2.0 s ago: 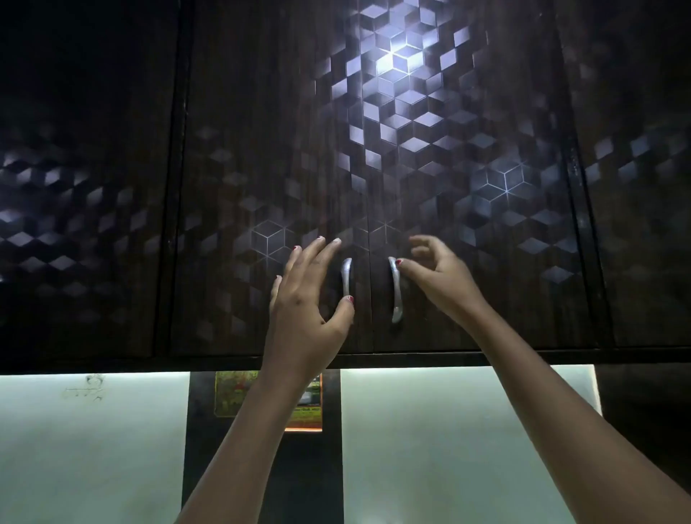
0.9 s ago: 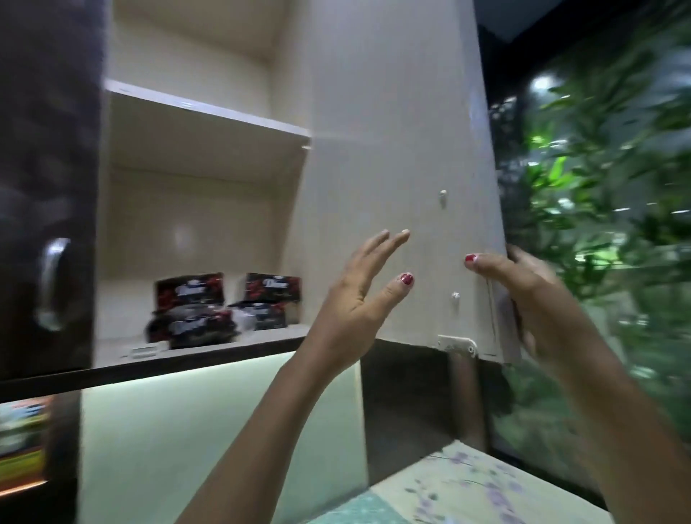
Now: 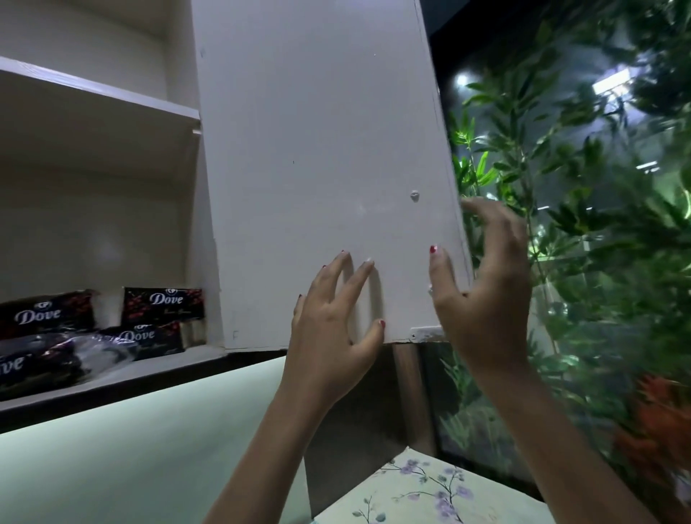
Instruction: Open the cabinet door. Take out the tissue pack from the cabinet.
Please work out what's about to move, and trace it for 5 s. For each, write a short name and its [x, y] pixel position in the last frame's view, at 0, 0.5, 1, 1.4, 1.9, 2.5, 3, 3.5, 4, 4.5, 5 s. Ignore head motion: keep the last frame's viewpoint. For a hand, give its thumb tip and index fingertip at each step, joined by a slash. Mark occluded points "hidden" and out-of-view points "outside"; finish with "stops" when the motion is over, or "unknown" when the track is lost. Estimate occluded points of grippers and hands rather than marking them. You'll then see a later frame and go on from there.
dark patterned cabinet door with white inside: [329, 175] [313, 207] [313, 207] [313, 207] [313, 207] [313, 207] [313, 207] [313, 207] [313, 207] hidden hidden
clear and black Dove plastic wrapper: [49, 363] [49, 363] [49, 363] [49, 363] [49, 363] [49, 363] [49, 363] [49, 363] outside outside outside
left hand: [386, 318]/[374, 252] [156, 329]/[149, 256] outside outside unknown
right hand: [439, 246]/[457, 205] [237, 287]/[237, 249] outside outside unknown

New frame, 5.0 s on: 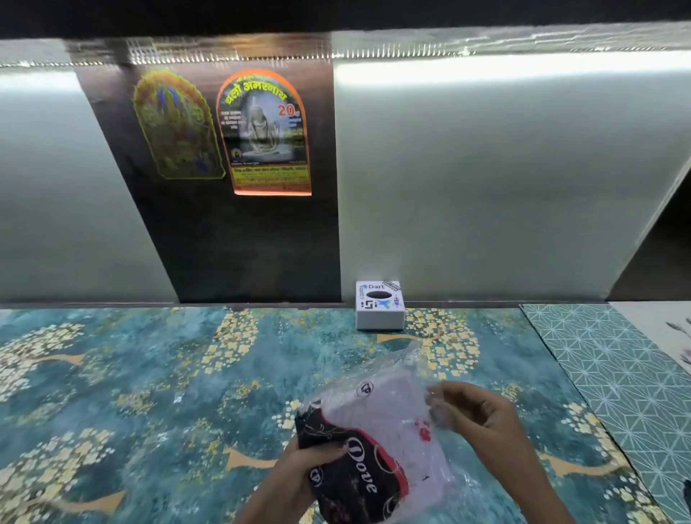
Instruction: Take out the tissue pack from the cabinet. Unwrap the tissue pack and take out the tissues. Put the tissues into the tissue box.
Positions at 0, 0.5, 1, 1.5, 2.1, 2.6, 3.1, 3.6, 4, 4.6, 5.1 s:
clear and black Dove plastic wrapper: [376, 448] [431, 424] [400, 401] [402, 386] stops
stack of white tissues: [383, 445] [432, 429] [434, 357] [404, 395] [406, 406] stops
white tissue box with oval opening and stickers: [380, 305] [380, 305] [380, 305] [380, 305] [382, 298] [449, 320] [425, 341] [429, 347] [409, 336] [300, 421] [313, 424]
square tissue box base lid with black feet: hidden hidden hidden hidden hidden [473, 335] [445, 352] [446, 358] [457, 351] [493, 440] [487, 433]
left hand: [360, 496]/[364, 441] [379, 403]/[375, 405] [357, 400]/[344, 403] [365, 372]/[352, 348] [381, 320]/[382, 297] [441, 364]/[440, 327] [427, 359]/[417, 328] [419, 371]/[420, 331] [396, 370]/[403, 338] [263, 413]/[299, 408] [308, 395]/[310, 381]
right hand: [429, 413]/[426, 399] [429, 426]/[428, 404] [436, 361]/[432, 360] [402, 373]/[419, 370] [463, 332]/[461, 322] [467, 334]/[440, 317] [444, 350]/[440, 306] [444, 358]/[437, 307] [479, 365]/[443, 332] [506, 412]/[504, 420] [445, 405]/[449, 378]

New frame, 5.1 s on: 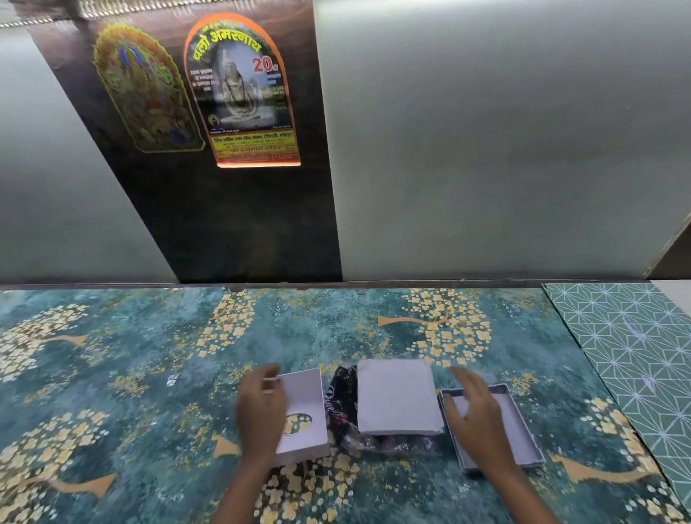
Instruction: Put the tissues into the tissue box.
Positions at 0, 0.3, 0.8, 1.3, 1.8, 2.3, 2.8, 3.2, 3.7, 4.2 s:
stack of white tissues: [397, 397] [394, 391] [397, 399] [325, 386] [286, 406] [291, 408] [291, 411] stops
left hand: [291, 387]/[294, 372] [396, 394]/[355, 382] [385, 389]/[374, 390] [303, 381]/[308, 377] [264, 403]/[261, 407] [289, 417]/[296, 365] [280, 430]/[288, 382] [286, 434]/[288, 392] [288, 432]/[290, 393] [271, 397]/[270, 378]
right hand: [444, 400]/[451, 370] [404, 394]/[425, 360] [415, 397]/[432, 366] [362, 368]/[357, 354] [318, 399]/[318, 363] [305, 421]/[298, 371] [307, 427]/[298, 382] [308, 428]/[297, 386] [305, 425]/[294, 394] [453, 460]/[455, 438]

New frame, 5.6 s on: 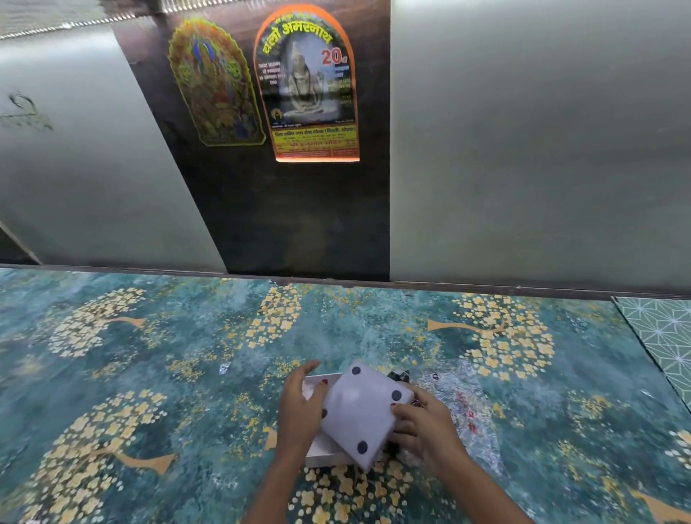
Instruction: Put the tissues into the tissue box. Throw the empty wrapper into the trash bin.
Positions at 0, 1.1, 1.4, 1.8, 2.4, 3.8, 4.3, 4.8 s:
clear and black Dove plastic wrapper: [456, 416] [456, 416] [456, 416] [456, 416] [456, 416] [456, 416] [442, 399] [435, 358]
white tissue box with oval opening and stickers: [329, 438] [340, 435] [338, 435] [337, 434] [336, 429] [457, 308] [457, 302] [459, 289]
square tissue box base lid with black feet: [362, 412] [342, 411] [339, 409] [338, 408] [336, 408] hidden hidden hidden
left hand: [321, 379]/[319, 361] [313, 391]/[306, 361] [311, 392]/[304, 363] [313, 388]/[301, 362] [312, 390]/[312, 388] [417, 356]/[413, 340] [404, 365]/[404, 348] [382, 338]/[391, 317]
right hand: [391, 412]/[394, 390] [362, 420]/[368, 419] [362, 409]/[365, 402] [360, 418]/[365, 412] [357, 422]/[368, 451] [475, 292]/[491, 294] [478, 318]/[481, 297] [477, 298]/[492, 281]

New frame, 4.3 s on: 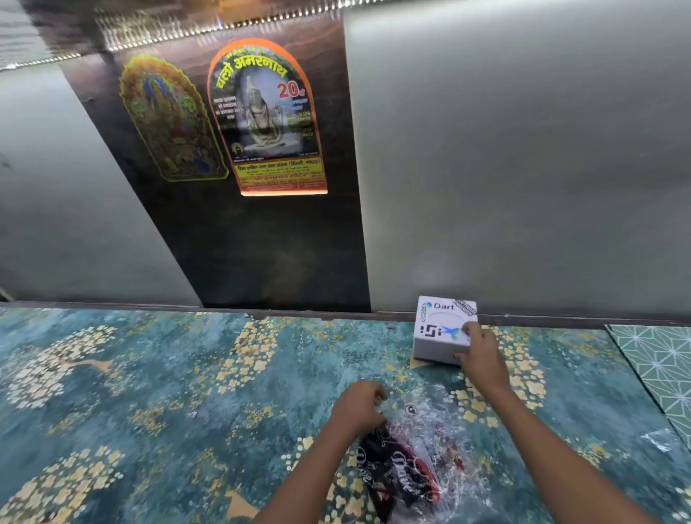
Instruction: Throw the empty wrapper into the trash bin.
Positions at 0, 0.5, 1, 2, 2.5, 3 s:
clear and black Dove plastic wrapper: [419, 459] [407, 416] [496, 448] hidden hidden outside
white tissue box with oval opening and stickers: [445, 330] [444, 319] [445, 313] stops
left hand: [381, 415]/[382, 393] [354, 388]/[362, 363] [450, 463]/[454, 459] unknown
right hand: [461, 356]/[464, 332] [451, 347]/[471, 321] [500, 430]/[506, 403] unknown

